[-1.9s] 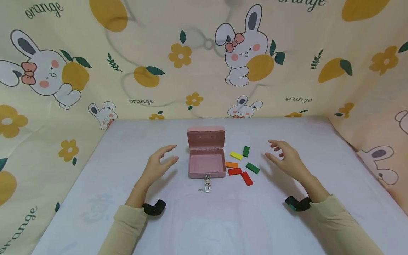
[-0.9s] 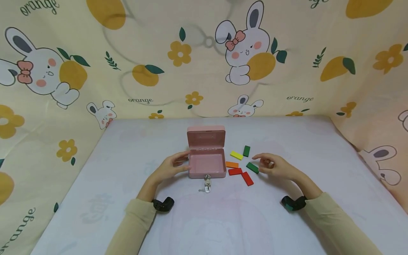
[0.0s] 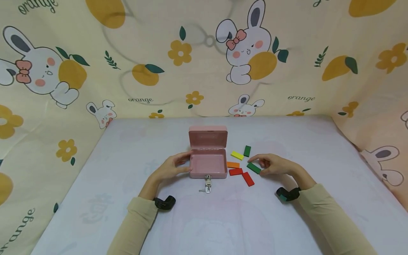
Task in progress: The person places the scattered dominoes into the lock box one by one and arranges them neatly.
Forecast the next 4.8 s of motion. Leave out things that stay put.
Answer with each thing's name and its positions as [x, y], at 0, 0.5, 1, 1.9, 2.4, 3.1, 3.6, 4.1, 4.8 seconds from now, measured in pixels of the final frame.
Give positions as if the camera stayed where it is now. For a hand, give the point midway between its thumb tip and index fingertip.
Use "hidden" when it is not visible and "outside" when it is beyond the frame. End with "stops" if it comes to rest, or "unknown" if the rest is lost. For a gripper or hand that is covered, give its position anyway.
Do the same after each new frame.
green domino: [254, 168] [253, 168] [254, 168] [251, 164] [245, 162] [238, 160] [231, 159] [224, 160] [217, 160]
right hand: [257, 169] [258, 169] [259, 169] [255, 165] [249, 163] [243, 161] [236, 161] [229, 161] [222, 161]

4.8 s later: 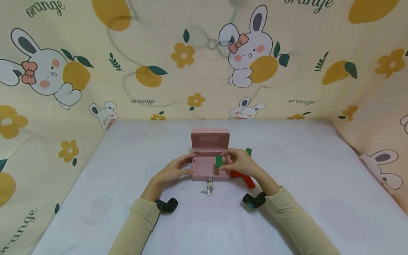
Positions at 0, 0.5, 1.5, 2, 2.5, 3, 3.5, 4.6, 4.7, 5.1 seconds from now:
green domino: [219, 161] [214, 162] [205, 162] [201, 162] [198, 163] stops
right hand: [223, 163] [219, 163] [210, 162] [206, 163] [202, 165] [201, 166] [200, 166] [201, 165] [201, 164] [208, 165]

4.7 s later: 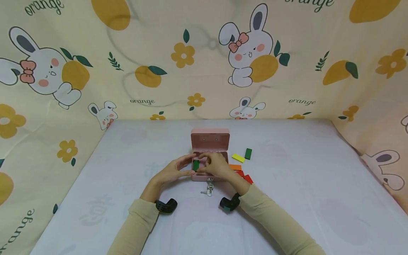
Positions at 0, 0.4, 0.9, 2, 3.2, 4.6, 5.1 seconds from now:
red domino: [249, 180] [249, 180] [249, 180] [249, 181] [249, 182] [243, 172] [236, 165]
right hand: [201, 165] [208, 166] [222, 168] [252, 182] [255, 183] [247, 173] [241, 167]

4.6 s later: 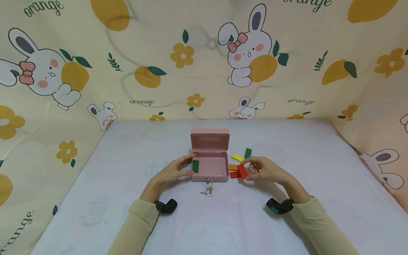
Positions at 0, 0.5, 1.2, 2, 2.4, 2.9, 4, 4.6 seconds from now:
red domino: [242, 171] [235, 165] [225, 160] [215, 160] [210, 161] [205, 162] [201, 164] [201, 166]
right hand: [247, 172] [241, 166] [229, 161] [219, 161] [215, 162] [210, 162] [205, 165] [204, 166]

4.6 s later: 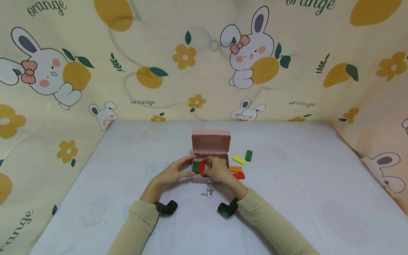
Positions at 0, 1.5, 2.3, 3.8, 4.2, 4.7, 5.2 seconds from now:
right hand: [205, 168] [216, 168] [232, 165] [250, 154] [252, 153] stops

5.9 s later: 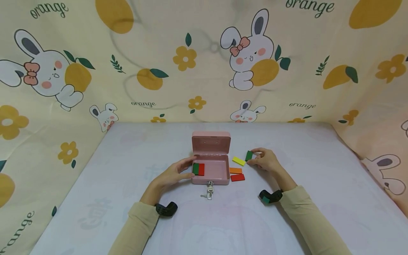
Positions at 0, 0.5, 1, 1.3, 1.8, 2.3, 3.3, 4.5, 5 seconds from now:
green domino: [249, 156] [248, 156] [245, 156] [240, 156] [235, 159] [227, 157] [213, 162] [205, 165] [206, 166]
right hand: [253, 156] [252, 156] [249, 156] [245, 157] [239, 160] [231, 159] [217, 164] [209, 166] [210, 167]

